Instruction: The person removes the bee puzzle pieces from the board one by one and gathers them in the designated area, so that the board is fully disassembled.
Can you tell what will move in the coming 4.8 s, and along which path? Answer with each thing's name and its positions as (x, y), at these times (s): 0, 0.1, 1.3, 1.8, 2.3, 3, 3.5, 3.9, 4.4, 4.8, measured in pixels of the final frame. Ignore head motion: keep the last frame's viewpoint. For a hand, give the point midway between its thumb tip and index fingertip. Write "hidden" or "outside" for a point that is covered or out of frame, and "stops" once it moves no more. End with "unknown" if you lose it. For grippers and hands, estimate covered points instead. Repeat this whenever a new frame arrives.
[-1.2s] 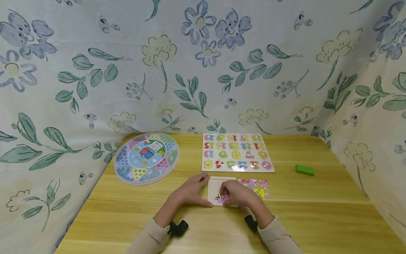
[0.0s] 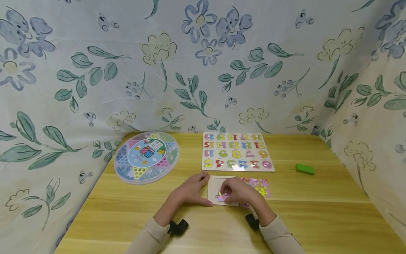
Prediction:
pink bee puzzle edge piece: (223, 197) (223, 197) (237, 197) (247, 198) (255, 201) stops
right hand: (227, 199) (227, 199) (242, 199) (253, 200) (261, 203) (262, 206) (261, 205) (261, 206) (259, 204) (251, 202)

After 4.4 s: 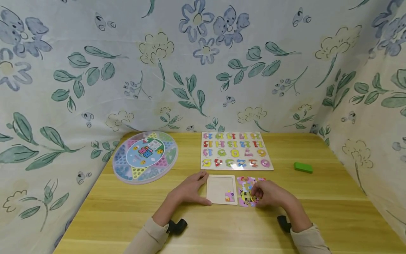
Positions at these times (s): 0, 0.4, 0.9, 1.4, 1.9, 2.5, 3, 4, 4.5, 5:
pink and orange puzzle corner piece: (230, 198) (230, 198) (230, 198) (230, 197) (230, 198) (229, 197) (229, 196) (251, 187) (262, 188) (265, 198)
right hand: (258, 203) (249, 201) (236, 197) (234, 199) (234, 198) (234, 197) (234, 197) (254, 196) (264, 196) (272, 200)

